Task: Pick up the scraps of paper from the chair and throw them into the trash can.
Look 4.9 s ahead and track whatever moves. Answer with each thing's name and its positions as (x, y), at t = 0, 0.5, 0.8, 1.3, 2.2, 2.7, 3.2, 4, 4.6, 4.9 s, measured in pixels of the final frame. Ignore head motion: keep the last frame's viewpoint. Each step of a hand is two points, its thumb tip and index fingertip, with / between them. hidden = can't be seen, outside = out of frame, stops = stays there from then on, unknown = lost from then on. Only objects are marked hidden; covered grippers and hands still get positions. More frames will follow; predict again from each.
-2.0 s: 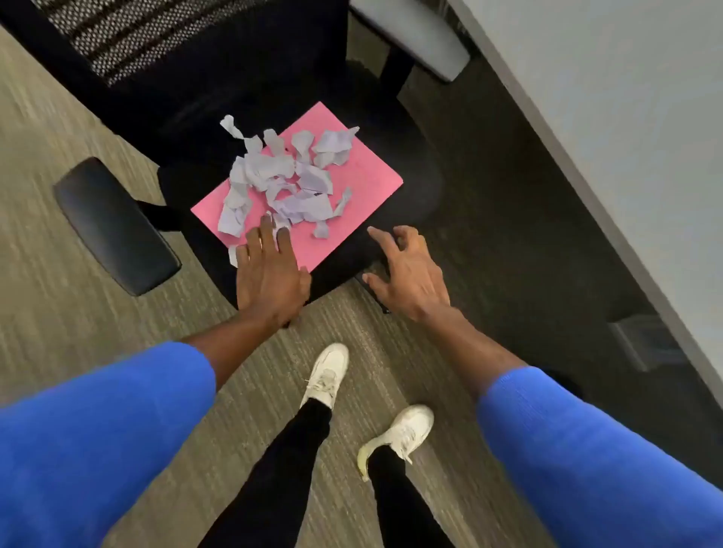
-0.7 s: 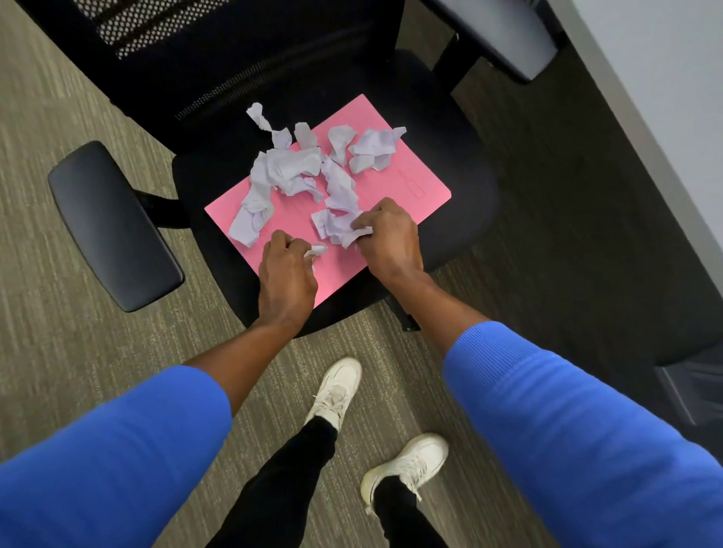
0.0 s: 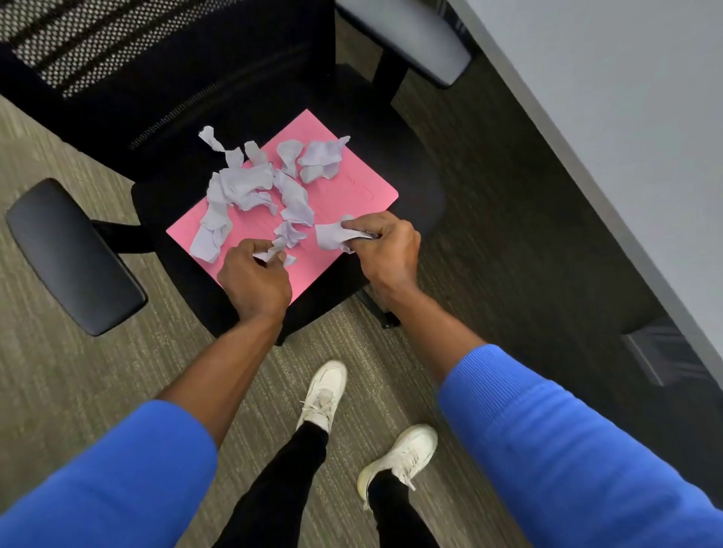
small crumpled white paper scrap: (271, 253) (342, 280) (429, 329) (568, 428) (569, 440) hidden hidden hidden hidden hidden
wide white paper scrap: (337, 235) (406, 264) (507, 353) (597, 471) (580, 430) hidden hidden hidden hidden hidden
bunch of white paper scraps: (211, 234) (211, 234) (211, 234) (211, 234) (211, 234) (211, 234) (211, 234) (211, 234) (236, 230) (245, 239)
bunch of white paper scraps: (294, 206) (294, 206) (294, 206) (294, 206) (294, 206) (294, 206) (294, 206) (294, 206) (274, 226) (278, 237)
left hand: (279, 251)/(271, 247) (349, 280)/(341, 276) (431, 331)/(428, 326) (567, 429)/(559, 426) (565, 429)/(556, 417) (516, 382)/(510, 383) (367, 307)/(355, 286) (269, 286)/(202, 219) (248, 251)/(241, 231) (244, 249)/(244, 242)
right hand: (351, 243)/(350, 223) (414, 278)/(418, 258) (513, 369)/(516, 350) (600, 479)/(607, 479) (587, 441)/(597, 440) (544, 375)/(548, 369) (417, 296)/(435, 268) (288, 255)/(281, 189) (285, 227)/(283, 216) (293, 232)/(291, 233)

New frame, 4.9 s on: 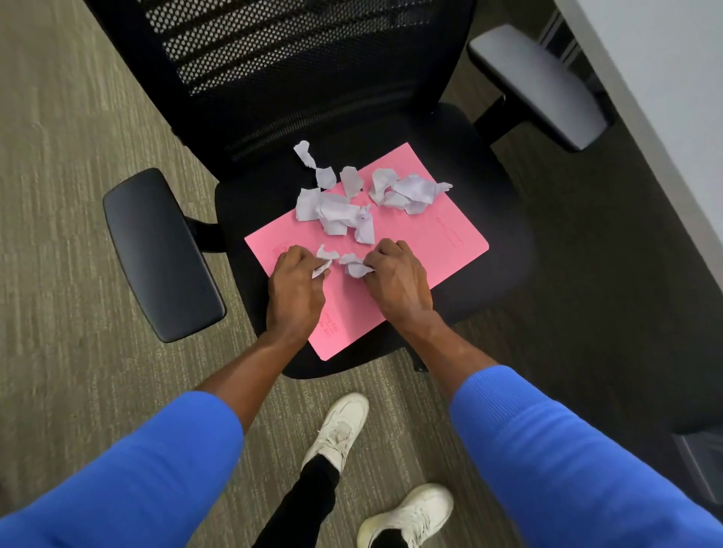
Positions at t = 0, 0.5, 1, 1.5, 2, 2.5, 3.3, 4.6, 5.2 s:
bunch of white paper scraps: (324, 262) (390, 292) (559, 409) (622, 532) outside hidden hidden hidden hidden
bunch of white paper scraps: (356, 266) (447, 311) (568, 450) outside outside hidden hidden hidden hidden
bunch of white paper scraps: (333, 211) (333, 211) (333, 211) (333, 211) (333, 211) (333, 211) (333, 211) (359, 231) (418, 276)
bunch of white paper scraps: (412, 192) (412, 192) (412, 192) (412, 192) (412, 192) (412, 192) (412, 192) (395, 204) (479, 292)
left hand: (321, 273)/(321, 265) (385, 302)/(389, 298) (552, 417)/(551, 411) (626, 538)/(606, 525) outside outside (514, 373)/(504, 368) (354, 244)/(348, 225) (406, 286)/(412, 275)
right hand: (375, 265)/(371, 264) (454, 323)/(454, 314) (577, 472)/(576, 461) outside outside outside (565, 383)/(594, 360) (389, 217)/(389, 204) (470, 290)/(471, 284)

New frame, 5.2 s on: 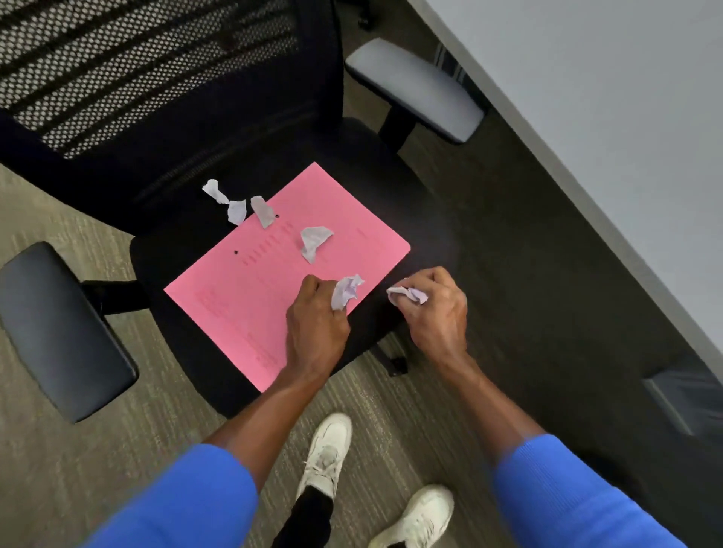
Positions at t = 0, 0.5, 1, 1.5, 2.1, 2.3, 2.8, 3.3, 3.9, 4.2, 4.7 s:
bunch of white paper scraps: (346, 292) (502, 401) (617, 504) (634, 515) (628, 516) hidden hidden hidden hidden hidden hidden
bunch of white paper scraps: (408, 295) (558, 463) outside outside hidden hidden hidden hidden hidden hidden hidden
left hand: (334, 304)/(339, 292) (486, 411)/(492, 397) (604, 505)/(592, 493) (641, 531)/(628, 500) (621, 531)/(604, 502) (612, 513)/(598, 501) (520, 403)/(510, 405) (314, 234)/(287, 230) (279, 207)/(213, 173) (259, 200)/(243, 184) (243, 215)/(243, 201)
right hand: (396, 295)/(396, 289) (529, 447)/(531, 442) (633, 543)/(635, 547) (640, 547)/(651, 543) (635, 545)/(647, 539) (628, 532)/(631, 528) (548, 416)/(551, 419) (394, 309)/(416, 275) (306, 270)/(316, 217) (303, 262)/(302, 215) (300, 254)/(302, 238)

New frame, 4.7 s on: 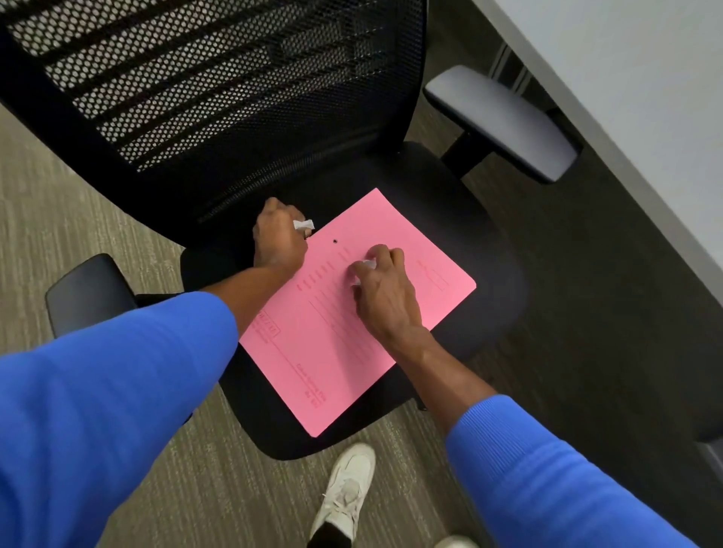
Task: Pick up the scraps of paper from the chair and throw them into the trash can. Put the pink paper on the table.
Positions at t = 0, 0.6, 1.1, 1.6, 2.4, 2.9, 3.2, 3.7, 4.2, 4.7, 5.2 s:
bunch of small white paper scraps: (302, 226) (367, 248) (555, 444) outside outside hidden hidden hidden hidden hidden hidden
small white paper scrap: (368, 267) (446, 353) (598, 519) outside outside hidden hidden hidden hidden hidden hidden
pink paper sheet: (350, 308) (350, 308) (350, 308) (350, 308) (350, 308) (350, 308) (350, 308) (350, 308) (352, 307) (389, 344) (647, 455)
left hand: (296, 236)/(297, 221) (366, 248)/(369, 243) (554, 445)/(551, 439) outside outside outside (581, 481)/(571, 482) (420, 297)/(411, 307) (321, 289)/(274, 261) (325, 331)/(312, 321) (489, 416)/(474, 369)
right hand: (356, 283)/(357, 266) (445, 355)/(446, 351) (590, 515)/(590, 513) outside outside outside (639, 527)/(632, 514) (460, 386)/(468, 375) (398, 357)/(428, 350) (443, 405)/(457, 385) outside

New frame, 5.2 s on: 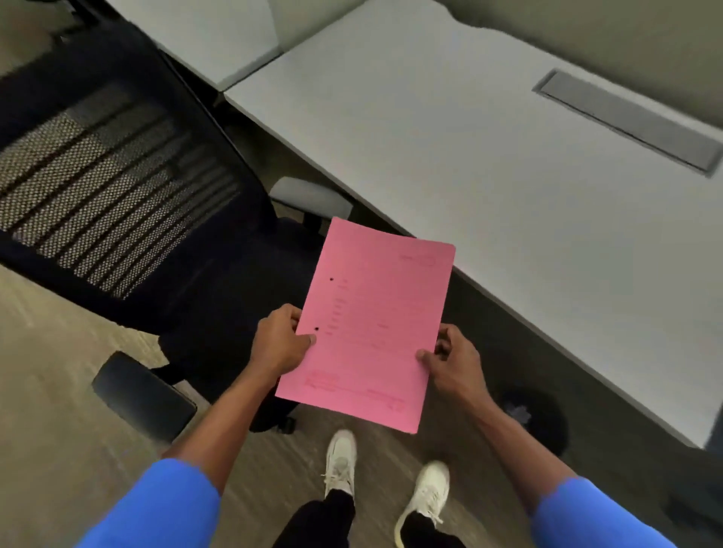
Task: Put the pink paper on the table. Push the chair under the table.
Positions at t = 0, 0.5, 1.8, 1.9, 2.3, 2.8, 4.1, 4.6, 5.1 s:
pink paper sheet: (371, 324) (456, 304) (482, 140) (485, 131) (497, 94) (506, 71) (496, 81) (491, 72) (491, 72)
left hand: (314, 335)/(305, 321) (391, 307)/(384, 277) (423, 124)/(419, 101) (427, 116)/(424, 94) (447, 78)/(446, 60) (461, 56)/(468, 41) (462, 61)/(459, 58) (467, 58)/(459, 53) (470, 66)/(457, 66)
right hand: (420, 351)/(430, 332) (519, 333)/(534, 302) (538, 166)/(553, 129) (540, 156)/(552, 119) (539, 114)/(557, 79) (536, 92)/(551, 64) (518, 92)/(528, 87) (523, 91)/(534, 85) (517, 119)/(518, 114)

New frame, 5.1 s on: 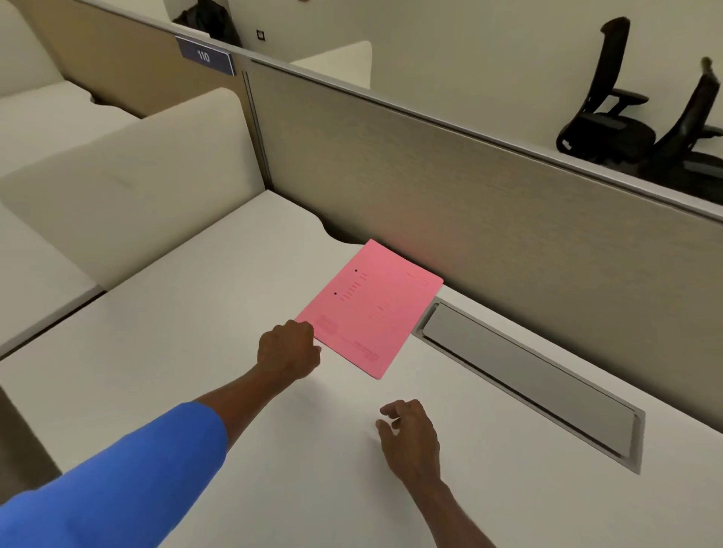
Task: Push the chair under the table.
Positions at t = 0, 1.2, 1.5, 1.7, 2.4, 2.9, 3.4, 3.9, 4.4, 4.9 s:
left hand: (316, 346)/(301, 343) outside outside outside unknown
right hand: (381, 421)/(382, 412) outside outside outside outside outside outside outside outside unknown

